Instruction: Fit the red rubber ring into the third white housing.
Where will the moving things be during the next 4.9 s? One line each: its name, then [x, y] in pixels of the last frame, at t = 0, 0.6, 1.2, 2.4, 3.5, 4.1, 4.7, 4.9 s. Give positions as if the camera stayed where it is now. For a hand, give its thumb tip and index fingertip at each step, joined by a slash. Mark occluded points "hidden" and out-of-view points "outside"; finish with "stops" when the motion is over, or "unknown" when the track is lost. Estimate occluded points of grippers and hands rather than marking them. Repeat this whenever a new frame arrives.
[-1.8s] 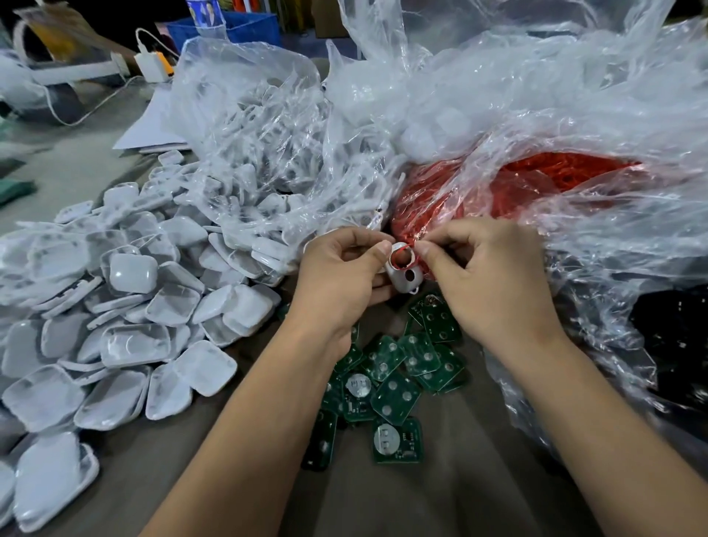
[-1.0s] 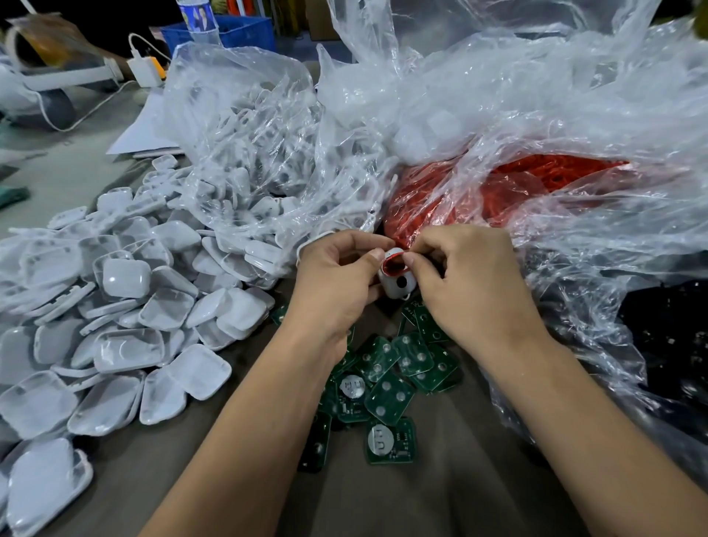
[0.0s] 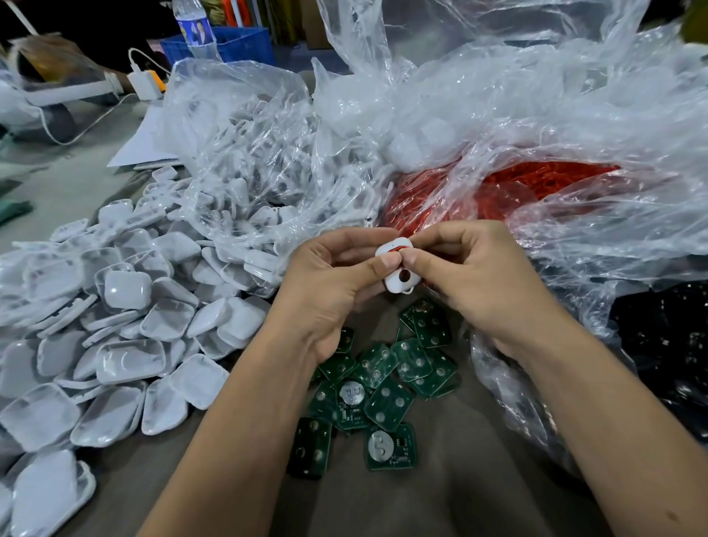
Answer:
white plastic housing with two holes: [399, 267] [407, 262] [406, 268] [402, 241] stops
red rubber ring: [398, 252] [403, 251] [406, 251] [407, 235] [405, 227] stops
left hand: [400, 265]/[398, 243] [397, 257]/[399, 246] [403, 260]/[405, 252] [407, 255]/[403, 248] [397, 245]/[397, 248] stops
right hand: [400, 256]/[396, 254] [414, 249]/[406, 258] [411, 261]/[401, 263] [410, 238]/[407, 233] [416, 238]/[414, 236] [415, 239]/[418, 223] stops

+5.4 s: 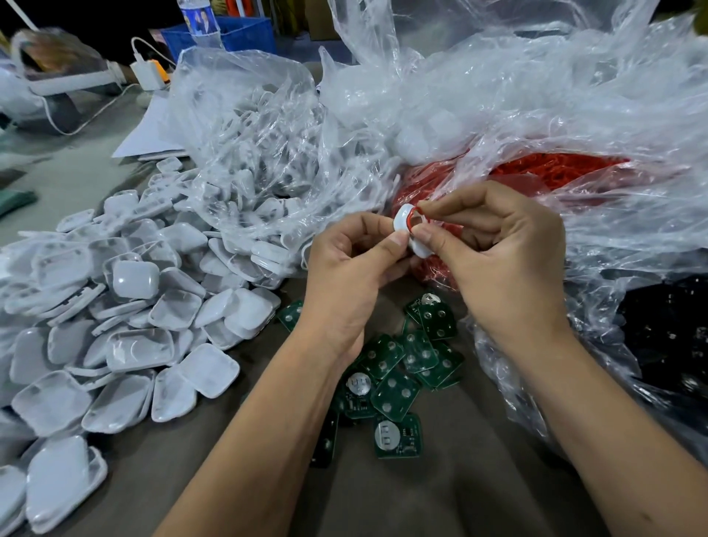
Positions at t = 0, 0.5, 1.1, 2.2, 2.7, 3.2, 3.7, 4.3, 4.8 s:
white plastic housing with two holes: [412, 230] [404, 241] [392, 259] [421, 255] [407, 245] [413, 244] stops
red rubber ring: [416, 220] [409, 223] [391, 242] [419, 241] [413, 236] [412, 233] [414, 236] [413, 234] [410, 241]
left hand: [404, 239]/[406, 241] [400, 227]/[397, 234] [382, 235]/[388, 241] [413, 251]/[424, 234] [423, 250]/[411, 224] [415, 254]/[411, 224] [401, 246]/[404, 220] [415, 242]/[405, 221] [408, 243]/[401, 232]
right hand: [415, 229]/[435, 215] [405, 229]/[419, 228] [400, 243]/[403, 233] [430, 253]/[437, 249] [420, 230]/[426, 229] [423, 223]/[429, 226] [427, 227]/[429, 227] stops

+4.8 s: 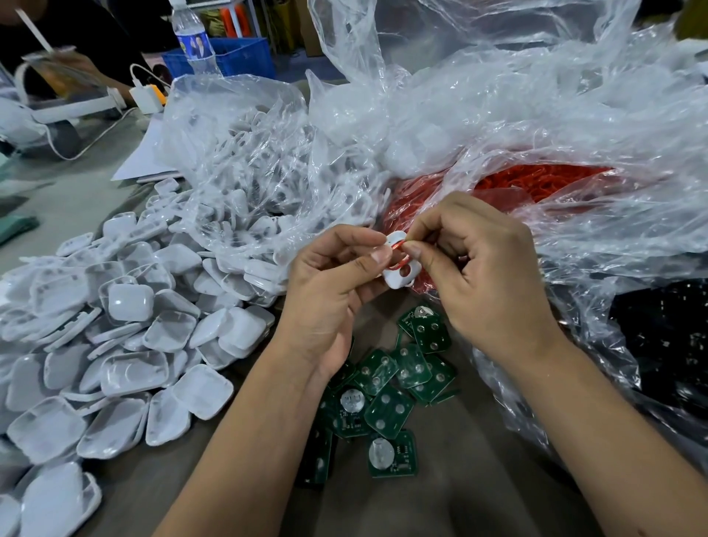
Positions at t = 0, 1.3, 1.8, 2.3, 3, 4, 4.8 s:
left hand: [394, 259]/[387, 248] [380, 243]/[388, 235] [388, 250]/[393, 236] [415, 272]/[401, 238] [410, 270]/[395, 239] [393, 250]/[393, 249] [378, 251]/[394, 237]
right hand: [410, 245]/[415, 245] [412, 240]/[417, 241] [417, 239]/[419, 240] [418, 241]/[422, 242] [404, 249]/[415, 243] [406, 245]/[397, 242] [412, 249]/[406, 258]

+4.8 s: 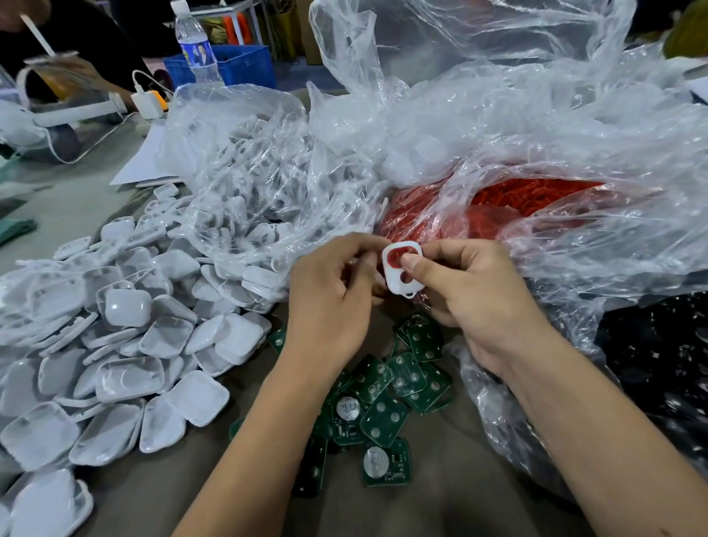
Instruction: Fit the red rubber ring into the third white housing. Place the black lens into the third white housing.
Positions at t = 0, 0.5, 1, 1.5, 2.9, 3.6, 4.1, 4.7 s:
white plastic housing with two holes: [404, 269] [371, 244] [327, 233] [325, 244] [368, 274] [387, 262] [391, 267] [386, 266]
red rubber ring: [403, 258] [371, 251] [332, 245] [330, 253] hidden [390, 260] [399, 267] [396, 265]
black oval lens: hidden hidden [387, 295] [373, 310] [366, 288] [390, 260] [399, 266] [396, 265]
left hand: [374, 260]/[391, 247] [359, 236]/[366, 242] [322, 238]/[317, 227] [321, 254]/[322, 228] [350, 255]/[365, 254] [373, 252]/[383, 250] stops
right hand: [408, 259]/[402, 267] [411, 227]/[407, 264] [403, 296]/[375, 273] [395, 303]/[366, 295] [376, 286]/[364, 269] [392, 264]/[397, 252] [392, 272]/[394, 255] [397, 264]/[404, 243]

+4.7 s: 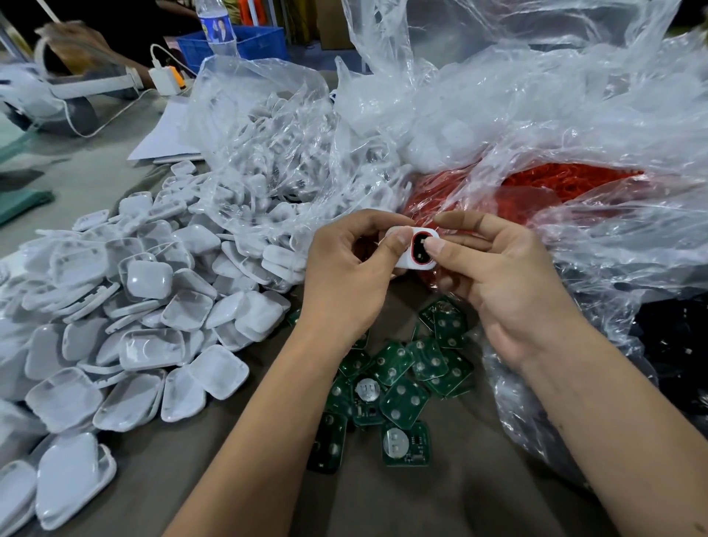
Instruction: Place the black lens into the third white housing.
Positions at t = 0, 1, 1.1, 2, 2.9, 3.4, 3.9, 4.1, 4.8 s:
white plastic housing with two holes: [413, 248] [425, 239] [419, 238] [410, 226] [407, 229] [416, 225] [425, 226] [426, 231] [426, 217]
red rubber ring: [423, 248] [436, 237] [431, 236] hidden hidden [418, 232] [422, 229] [423, 228] [428, 225]
black oval lens: [423, 248] [436, 237] [431, 236] hidden hidden [418, 233] [428, 237] [429, 242] [428, 225]
left hand: [405, 233]/[412, 230] [421, 248]/[426, 227] [420, 247]/[422, 225] [413, 225]/[419, 223] [410, 233]/[417, 225] [407, 228]/[427, 220] [413, 235]/[431, 215] [418, 236]/[431, 220] [416, 216]/[435, 201]
right hand: [425, 246]/[433, 226] [449, 233]/[431, 219] [447, 231]/[415, 228] [423, 241]/[422, 223] [416, 244]/[426, 215] [451, 220]/[440, 222] [468, 234]/[440, 230] [463, 238]/[442, 242] [595, 68]/[587, 74]

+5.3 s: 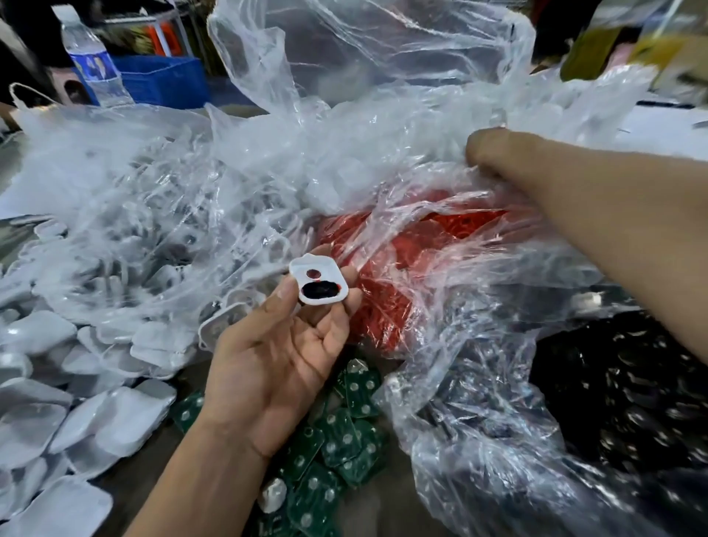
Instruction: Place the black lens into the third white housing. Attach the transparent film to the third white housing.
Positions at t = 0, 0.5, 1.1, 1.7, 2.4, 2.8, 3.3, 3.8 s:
white plastic housing with two holes: [319, 279] [313, 278] [269, 270] [291, 279] [329, 301] [315, 291] [307, 298] [317, 302]
red rubber ring: [321, 289] [316, 286] [272, 276] [295, 287] hidden hidden hidden [317, 312]
black oval lens: [321, 290] [316, 287] [273, 277] [295, 288] [335, 314] [321, 302] [310, 308] [317, 312]
small round translucent white piece: hidden hidden [329, 278] [349, 259] [316, 285] [302, 285] [296, 289] [313, 290]
left hand: [306, 283]/[336, 262] [301, 282]/[333, 257] [247, 279]/[281, 254] [279, 290]/[305, 264] [319, 311]/[334, 280] [301, 300]/[326, 266] [291, 299]/[326, 278] [297, 307]/[337, 281]
right hand: [477, 164]/[478, 159] [497, 116]/[509, 110] [332, 287]/[311, 284] [354, 267]/[346, 262] [325, 294]/[325, 275] [329, 291]/[313, 276] [329, 293]/[314, 276] [349, 271]/[328, 273]

